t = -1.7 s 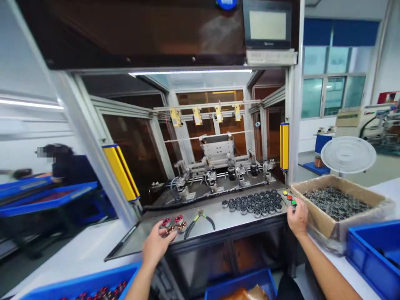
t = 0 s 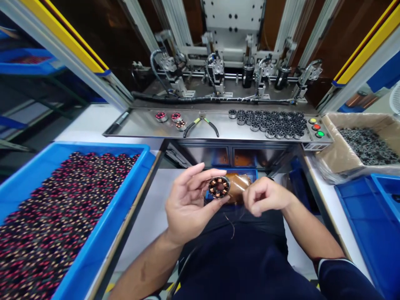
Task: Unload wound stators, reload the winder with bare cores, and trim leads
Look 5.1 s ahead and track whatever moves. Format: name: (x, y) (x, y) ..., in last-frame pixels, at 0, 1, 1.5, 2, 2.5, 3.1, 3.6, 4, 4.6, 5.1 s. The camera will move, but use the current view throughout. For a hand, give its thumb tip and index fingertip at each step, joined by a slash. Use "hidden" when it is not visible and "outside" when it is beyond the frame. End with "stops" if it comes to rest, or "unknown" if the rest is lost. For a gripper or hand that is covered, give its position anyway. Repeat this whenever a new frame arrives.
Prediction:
copper-wound stator: (219, 187) (225, 188) (219, 186) (226, 191) (223, 181) (225, 192) (227, 194) (225, 195) (219, 192) (223, 194)
left hand: (227, 198)/(204, 166) (231, 198)/(217, 162) (224, 196)/(208, 165) (223, 199)/(219, 170) (222, 201)/(228, 171) (234, 198)/(228, 181) (233, 201)/(230, 182) (235, 203)/(229, 182) (231, 200)/(223, 178) (231, 203)/(225, 181)
right hand: (249, 220)/(248, 214) (232, 189)/(238, 196) (239, 206)/(243, 200) (234, 187)/(241, 192) (232, 186)/(240, 191) (233, 196)/(239, 191) (233, 203)/(242, 185) (240, 182)/(242, 191) (241, 193)/(244, 200) (235, 195)/(237, 195)

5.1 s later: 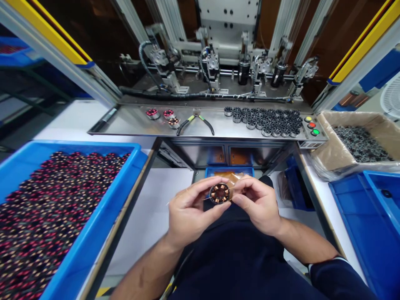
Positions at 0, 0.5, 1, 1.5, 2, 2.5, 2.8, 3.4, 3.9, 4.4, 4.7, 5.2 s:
copper-wound stator: (219, 194) (218, 195) (219, 196) (227, 200) (235, 198) (232, 195) (229, 194) (234, 192) (233, 189) (228, 186) (224, 203) (231, 189)
left hand: (228, 203)/(221, 180) (228, 203)/(222, 182) (229, 203)/(224, 182) (232, 211)/(234, 189) (240, 210)/(243, 191) (244, 206)/(232, 182) (242, 203)/(227, 183) (230, 196)/(243, 183) (232, 192)/(238, 180) (219, 210)/(218, 190) (198, 182)/(228, 185) (226, 204)/(233, 181)
right hand: (232, 195)/(234, 195) (234, 200)/(235, 200) (234, 203)/(230, 205) (234, 220)/(229, 201) (244, 211)/(242, 214) (248, 205)/(242, 200) (245, 196)/(239, 198) (244, 196)/(240, 195) (242, 195)/(239, 197) (242, 183)/(240, 195) (237, 201)/(233, 203) (244, 191)/(240, 196)

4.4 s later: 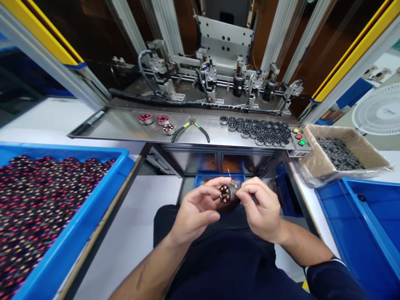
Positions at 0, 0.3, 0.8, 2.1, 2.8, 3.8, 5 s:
copper-wound stator: (227, 193) (224, 210) (230, 196) (231, 204) (238, 204) (231, 209) (207, 195)
left hand: (220, 217)/(218, 197) (200, 190)/(226, 192) (226, 210)/(232, 188) (227, 214)/(226, 201) (235, 210)/(238, 198) (195, 198)/(219, 181) (210, 205)/(225, 192)
right hand: (241, 190)/(238, 201) (237, 207)/(233, 210) (244, 197)/(240, 202) (240, 192)/(240, 204) (246, 218)/(247, 206) (244, 204)/(241, 208) (226, 199)/(220, 205)

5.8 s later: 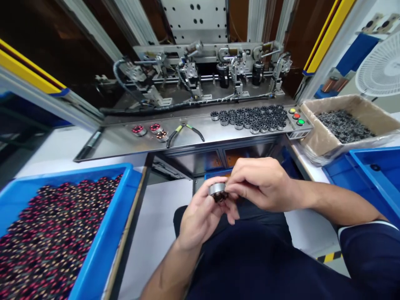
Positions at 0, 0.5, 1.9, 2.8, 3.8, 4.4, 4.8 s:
copper-wound stator: (219, 192) (226, 193) (230, 190) (225, 201) (181, 200) (150, 214) (172, 195)
green and black wire cutters: (184, 131) (184, 131) (184, 131) (184, 131) (184, 131) (187, 111) (239, 228)
left hand: (212, 196)/(224, 184) (228, 203)/(222, 186) (235, 201)/(230, 180) (226, 211)/(226, 194) (189, 207)/(179, 191) (159, 219)/(147, 204) (180, 201)/(168, 186)
right hand: (226, 190)/(229, 196) (231, 186)/(232, 190) (234, 197)/(229, 181) (232, 193)/(243, 197) (201, 152)/(203, 139) (198, 106)/(195, 102) (244, 232)/(233, 225)

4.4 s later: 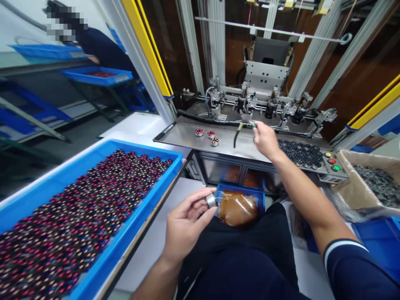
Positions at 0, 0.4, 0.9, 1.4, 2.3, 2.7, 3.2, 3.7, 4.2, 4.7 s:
copper-wound stator: (211, 201) (230, 192) (244, 201) (243, 200) (242, 205) (245, 206) (248, 211) (247, 206) (246, 204) (245, 204)
green and black wire cutters: (245, 131) (267, 248) (268, 242) (263, 228) (261, 230) (263, 229) (264, 231) (267, 218) (276, 233) (272, 232)
left hand: (215, 207)/(211, 192) (233, 200)/(229, 184) (248, 209)/(246, 191) (247, 208)/(244, 191) (240, 207)/(243, 200) (243, 210)/(247, 202) (244, 216)/(250, 208) (244, 216)/(248, 201) (241, 209)/(247, 202) (236, 214)/(241, 202)
right hand: (256, 130)/(253, 126) (275, 254)/(260, 243) (271, 262)/(258, 225) (266, 250)/(255, 213) (265, 249)/(254, 214) (265, 244)/(255, 214) (267, 249)/(255, 213) (268, 237)/(259, 203) (287, 264)/(265, 219) (283, 267)/(262, 219)

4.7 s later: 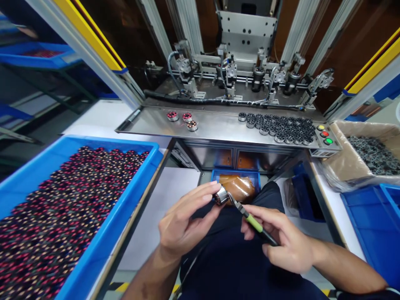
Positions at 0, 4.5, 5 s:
green and black wire cutters: (253, 222) (222, 123) (222, 123)

